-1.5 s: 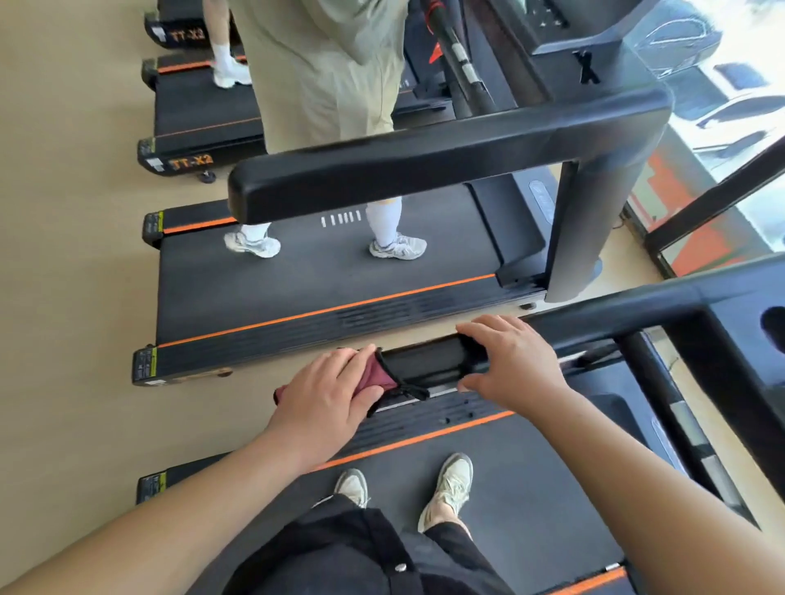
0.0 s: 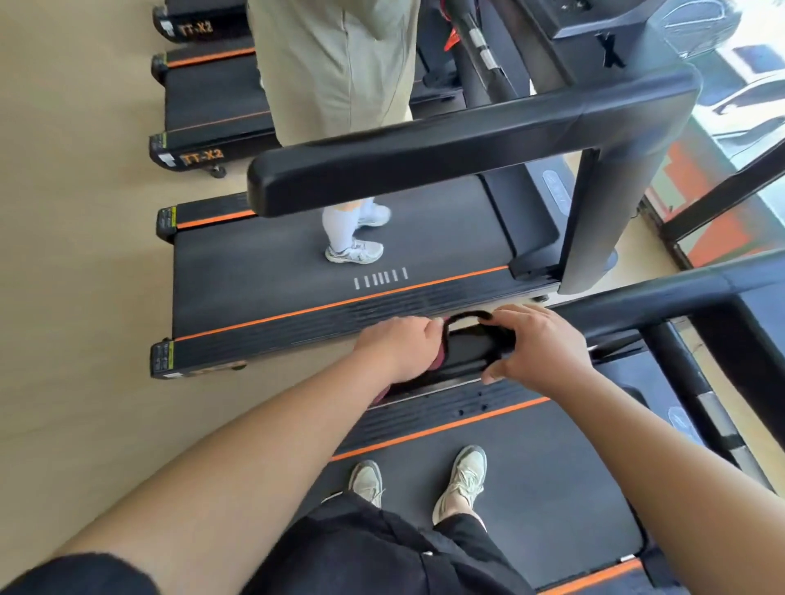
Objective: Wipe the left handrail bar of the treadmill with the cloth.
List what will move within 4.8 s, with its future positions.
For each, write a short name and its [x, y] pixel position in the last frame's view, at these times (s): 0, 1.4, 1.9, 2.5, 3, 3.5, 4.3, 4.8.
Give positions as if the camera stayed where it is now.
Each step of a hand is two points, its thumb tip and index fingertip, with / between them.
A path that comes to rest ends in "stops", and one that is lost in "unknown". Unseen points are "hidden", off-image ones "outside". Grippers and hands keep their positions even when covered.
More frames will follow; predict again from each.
maroon cloth with black trim: [429, 356] [421, 354] [412, 353] [448, 339] [485, 340] [511, 334] [571, 319] [674, 289]
left hand: [435, 316]/[428, 339] [425, 348]/[432, 332] [424, 319]/[431, 330] [463, 351]/[465, 315] [544, 360]/[547, 322] [567, 340]/[561, 298] [614, 327]/[615, 286] [705, 311]/[723, 270]
right hand: [480, 377]/[480, 319] [480, 379]/[480, 320] [480, 376]/[481, 316] [513, 372]/[518, 306] [575, 350]/[577, 307] [576, 349]/[582, 311] [684, 328]/[687, 308] outside

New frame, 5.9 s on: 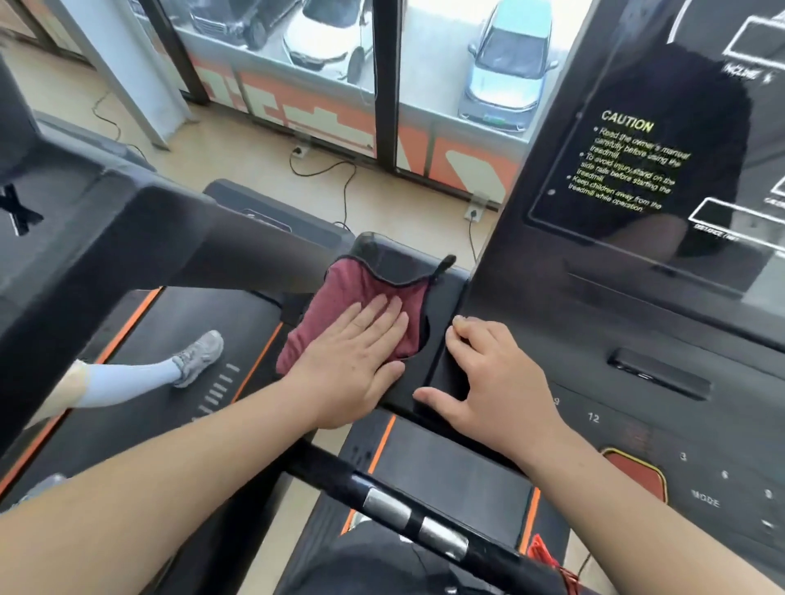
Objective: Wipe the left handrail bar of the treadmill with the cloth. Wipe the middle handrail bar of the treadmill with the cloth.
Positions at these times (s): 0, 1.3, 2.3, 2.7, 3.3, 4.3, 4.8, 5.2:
maroon cloth with black trim: [358, 307] [347, 314] [286, 432] [307, 475] [350, 505] [363, 495] [424, 527] [443, 534]
left hand: [399, 362]/[403, 312] [400, 354]/[405, 318] [258, 374]/[277, 374] [336, 513]/[342, 465] [422, 508]/[427, 504] [410, 511]/[385, 488] [469, 560]/[441, 521] [498, 558]/[470, 523]
right hand: [421, 391]/[452, 336] [421, 396]/[447, 330] [394, 461]/[404, 424] outside/[461, 510] [492, 583]/[518, 560] [492, 584]/[515, 558] outside/[598, 576] outside

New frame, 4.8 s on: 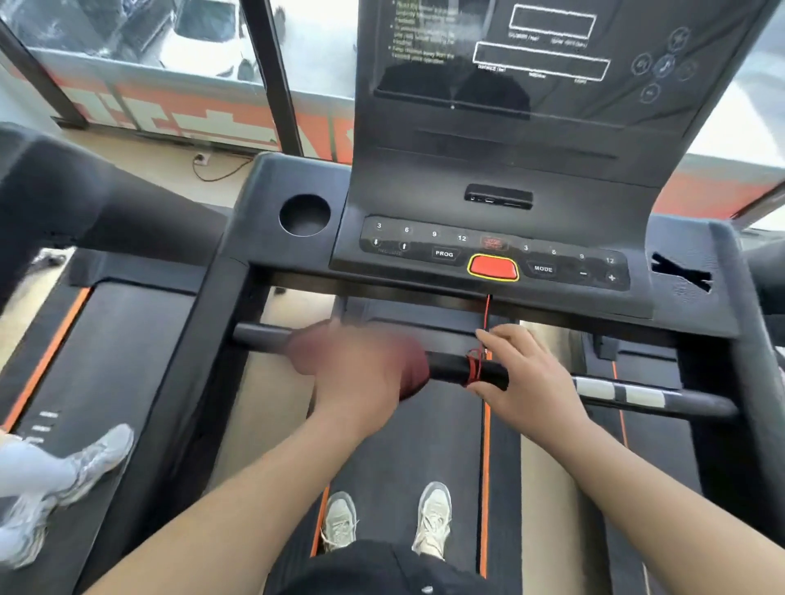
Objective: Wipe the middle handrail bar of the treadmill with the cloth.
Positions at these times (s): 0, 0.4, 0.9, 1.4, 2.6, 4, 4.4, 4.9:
maroon cloth with black trim: [358, 356] [374, 355] [427, 359] [417, 357] [422, 356] [353, 348] [291, 338] [302, 337]
left hand: [395, 361]/[374, 354] [416, 353]/[396, 349] [474, 367]/[452, 366] [456, 340]/[442, 361] [460, 392]/[442, 352] [373, 343]/[351, 342] [272, 316]/[261, 334] [336, 341]/[334, 355]
right hand: [473, 390]/[483, 336] [499, 391]/[500, 368] [495, 385]/[506, 367] [495, 388]/[505, 368] [494, 388]/[505, 368] [402, 360]/[401, 347] [386, 348]/[384, 332] [456, 364]/[449, 344]

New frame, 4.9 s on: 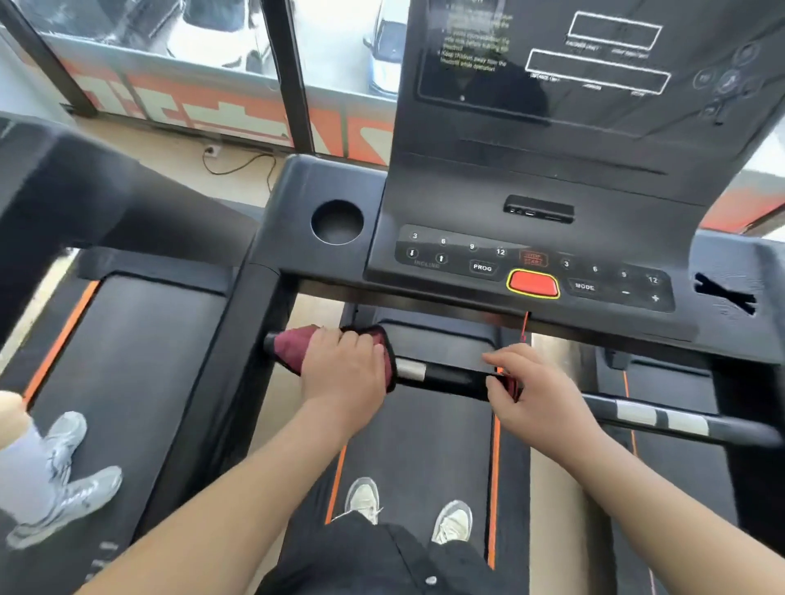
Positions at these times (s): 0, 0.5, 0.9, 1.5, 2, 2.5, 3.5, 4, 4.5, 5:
maroon cloth with black trim: [331, 350] [430, 368] [450, 395] [456, 402] [525, 367] [544, 386] [555, 376] [683, 349] [623, 409] [592, 393]
left hand: [367, 356]/[363, 369] [491, 374]/[477, 366] [477, 349]/[465, 361] [513, 360]/[461, 382] [510, 347]/[506, 345] [590, 421]/[568, 388] [592, 377]/[575, 389] [695, 355]/[679, 328] [666, 405]/[578, 404] [595, 406]/[570, 390]
right hand: [493, 384]/[485, 362] [578, 418]/[575, 386] [581, 413]/[575, 388] [579, 412]/[575, 387] [618, 420]/[619, 393] [622, 419]/[645, 415] [620, 417]/[625, 401] [622, 420]/[633, 412] [643, 425]/[631, 407] [659, 426]/[656, 403]

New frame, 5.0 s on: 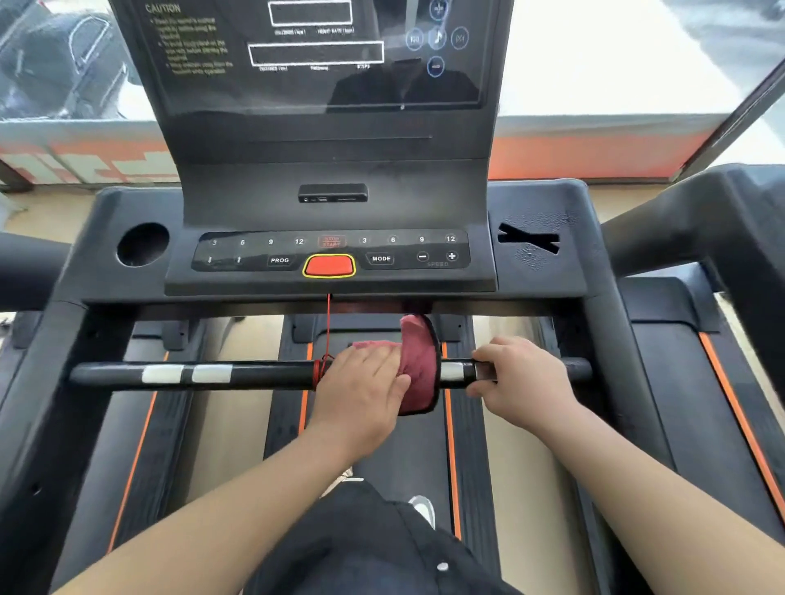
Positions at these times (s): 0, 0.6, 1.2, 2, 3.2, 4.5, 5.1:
maroon cloth with black trim: [405, 362] [386, 346] [368, 351] [452, 367] [454, 350] [471, 361] [535, 348]
left hand: [399, 374]/[391, 363] [388, 342]/[379, 353] [390, 344]/[383, 356] [469, 394]/[455, 356] [470, 387]/[467, 360] [492, 401]/[481, 359] [576, 367]/[565, 369]
right hand: [470, 381]/[471, 359] [468, 381]/[471, 359] [466, 383]/[469, 358] [510, 386]/[513, 359] [510, 390]/[515, 366] [535, 370]/[553, 338] [613, 377]/[648, 398]

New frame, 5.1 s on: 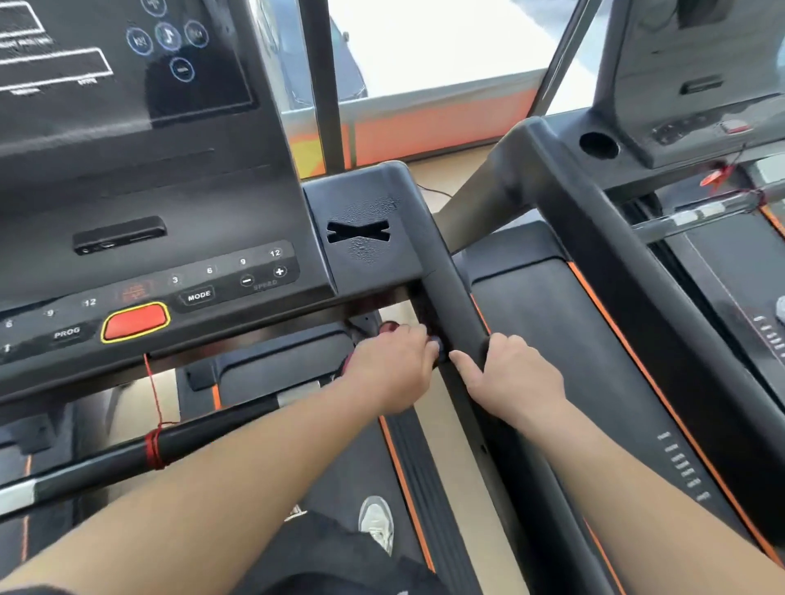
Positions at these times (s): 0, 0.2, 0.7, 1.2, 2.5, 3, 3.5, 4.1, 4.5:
maroon cloth with black trim: [390, 340] [398, 369] [402, 353] [405, 379] [389, 340] [416, 431] [370, 374] [216, 422] [261, 411]
left hand: [428, 348]/[423, 350] [427, 355]/[419, 352] [416, 362]/[411, 351] [428, 334]/[413, 357] [387, 360]/[377, 385] [408, 473]/[440, 479] [316, 423]/[341, 418] [129, 490]/[164, 479] [86, 520]/[120, 511]
right hand: [458, 348]/[495, 355] [458, 349]/[494, 358] [458, 346]/[493, 352] [460, 349]/[497, 332] [443, 377]/[468, 330] [427, 395]/[415, 405] [369, 373]/[362, 353] [189, 421]/[211, 425] [233, 396]/[255, 411]

